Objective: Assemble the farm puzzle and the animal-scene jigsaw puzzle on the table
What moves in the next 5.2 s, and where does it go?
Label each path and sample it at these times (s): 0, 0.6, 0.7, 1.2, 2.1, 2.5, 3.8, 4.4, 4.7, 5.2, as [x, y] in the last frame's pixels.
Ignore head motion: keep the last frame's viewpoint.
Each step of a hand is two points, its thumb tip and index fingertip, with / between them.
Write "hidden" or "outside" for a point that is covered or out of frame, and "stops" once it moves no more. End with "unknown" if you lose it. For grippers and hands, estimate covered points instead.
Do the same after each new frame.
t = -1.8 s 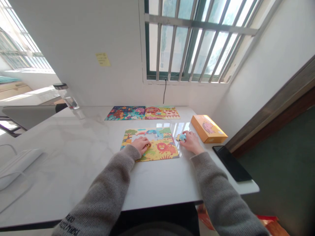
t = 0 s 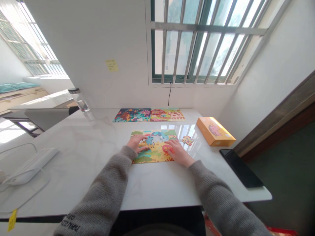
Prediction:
blue elephant puzzle piece: [150, 140] [159, 146] [159, 145] [161, 139] [159, 138] [159, 138] [159, 138] [159, 138] hidden hidden
yellow monkey puzzle piece: [187, 140] [187, 140] [187, 140] [187, 140] [187, 140] [187, 140] [187, 140] [181, 136] [155, 149] [156, 146]
left hand: [147, 147]/[147, 140] [157, 154]/[156, 147] [157, 154]/[157, 148] [152, 148]/[153, 139] [154, 149]/[156, 143] [154, 150]/[156, 143] [154, 151]/[155, 143] [154, 150]/[156, 140] [156, 157]/[159, 142] [154, 150]/[156, 140]
right hand: [168, 149]/[163, 144] [163, 153]/[160, 146] [163, 153]/[160, 145] [165, 145]/[163, 139] [162, 142]/[160, 140] [162, 143]/[160, 141] [186, 142]/[191, 138] [183, 142]/[182, 135] [161, 153]/[156, 145] [162, 150]/[157, 140]

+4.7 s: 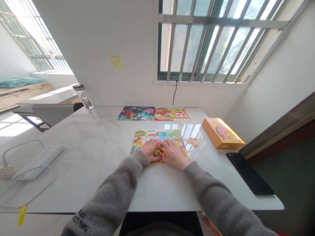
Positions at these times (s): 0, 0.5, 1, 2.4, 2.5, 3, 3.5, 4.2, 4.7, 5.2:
yellow monkey puzzle piece: [159, 150] [161, 147] [160, 146] [159, 146] [163, 146] [156, 142] stops
left hand: [160, 157]/[163, 143] [158, 151]/[161, 140] [157, 149]/[160, 140] [153, 151]/[157, 142] [149, 148]/[154, 139] [146, 146]/[150, 140] [148, 146]/[151, 142] stops
right hand: [165, 154]/[161, 146] [167, 151]/[162, 141] [165, 149]/[163, 138] [164, 150]/[160, 144] [165, 148]/[161, 142] [158, 141]/[155, 137] [157, 143]/[155, 139] [154, 151]/[152, 141] [179, 141]/[176, 137] [190, 143]/[189, 134]

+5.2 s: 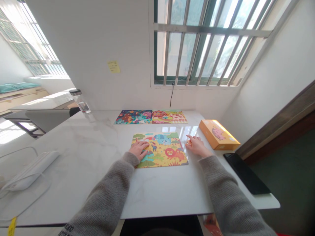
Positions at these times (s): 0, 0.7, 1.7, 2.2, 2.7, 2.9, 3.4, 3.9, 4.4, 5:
orange animal puzzle piece: [190, 144] [184, 143] [160, 148] [161, 156] [156, 148] [157, 148] [153, 147] [141, 145] stops
left hand: [147, 151]/[149, 145] [149, 149]/[152, 146] [158, 155]/[156, 145] [158, 162]/[162, 148] [155, 156]/[155, 145] [155, 157]/[155, 145] [137, 146]/[140, 146] [136, 144]/[139, 144] [137, 145]/[139, 143] [140, 149]/[143, 144]
right hand: [187, 145]/[187, 136] [184, 139]/[180, 134] [165, 148]/[163, 141] [163, 151]/[161, 149] [162, 157]/[159, 146] [163, 157]/[158, 147] [161, 153]/[157, 147] [148, 147]/[145, 144] [147, 145]/[144, 144] [146, 156]/[144, 146]

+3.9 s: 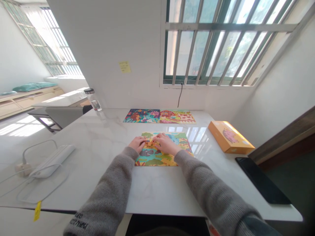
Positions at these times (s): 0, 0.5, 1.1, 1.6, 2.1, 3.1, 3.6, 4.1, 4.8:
animal-scene jigsaw puzzle: [162, 149] [162, 149] [162, 149] [162, 149] [164, 148] [162, 144] [159, 137] stops
left hand: [145, 143]/[147, 142] [145, 143]/[147, 142] [148, 147]/[151, 142] [150, 150]/[152, 144] [142, 163]/[144, 153] [131, 169]/[135, 161] [132, 157]/[135, 150] [133, 156]/[135, 149] [140, 162]/[143, 159]
right hand: [156, 146]/[153, 142] [155, 144]/[152, 143] [154, 154]/[152, 144] [170, 167]/[165, 157] [193, 167]/[185, 161] [193, 176]/[188, 163] [183, 163]/[183, 156] [182, 160]/[183, 154] [186, 163]/[180, 157]

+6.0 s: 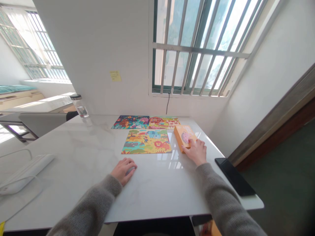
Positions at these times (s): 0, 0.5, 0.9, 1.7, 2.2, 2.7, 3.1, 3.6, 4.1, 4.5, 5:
animal-scene jigsaw puzzle: [148, 141] [148, 141] [148, 141] [148, 141] [148, 141] [142, 143] [138, 147] [138, 147] [136, 147] stops
orange puzzle box: [186, 138] [182, 137] [183, 138] [183, 138] [183, 138] [183, 138] [183, 137] [182, 138] [173, 142] stops
left hand: [133, 169]/[136, 169] [133, 169]/[136, 169] [142, 167]/[145, 166] [149, 170]/[152, 168] [149, 168]/[152, 166] [146, 163]/[150, 159] [150, 168]/[153, 160] [156, 167]/[157, 160] [161, 166]/[161, 154] [166, 158]/[172, 148] [164, 156]/[169, 147]
right hand: [183, 146]/[190, 141] [179, 145]/[185, 140] [166, 155]/[163, 150] [158, 168]/[152, 168] [163, 163]/[158, 158] [159, 166]/[155, 162] [177, 148]/[176, 144] [178, 145]/[182, 138] [171, 154]/[174, 147] [170, 157]/[173, 148] [170, 158]/[175, 150]

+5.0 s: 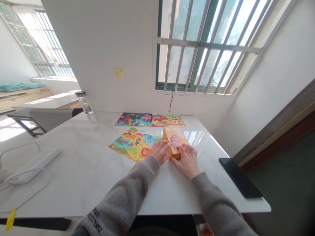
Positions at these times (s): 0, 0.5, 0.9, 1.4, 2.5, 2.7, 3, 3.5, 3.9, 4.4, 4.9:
animal-scene jigsaw puzzle: [137, 143] [137, 143] [137, 143] [137, 143] [139, 144] [138, 144] [139, 146] [136, 153] [144, 152] [145, 150] [145, 149]
orange puzzle box: [175, 141] [176, 141] [176, 142] [180, 143] [182, 139] [179, 141] stops
green corner puzzle piece: hidden hidden hidden hidden hidden hidden hidden [154, 163] [161, 167] [165, 168] [163, 155]
left hand: [167, 154]/[172, 144] [170, 158]/[175, 147] [164, 146]/[166, 141] [174, 157]/[176, 155] [155, 167]/[154, 153] [155, 166]/[154, 154] [149, 170]/[152, 158] [120, 187]/[135, 173] [133, 181]/[140, 171] [166, 172]/[165, 166] [158, 152]/[160, 153]
right hand: [173, 156]/[177, 148] [172, 155]/[178, 148] [173, 153]/[179, 148] [202, 141]/[204, 141] [190, 153]/[187, 151] [180, 157]/[175, 149] [185, 154]/[178, 149] [158, 169]/[152, 163] [167, 169]/[161, 169] [173, 161]/[167, 157] [166, 156]/[164, 159]

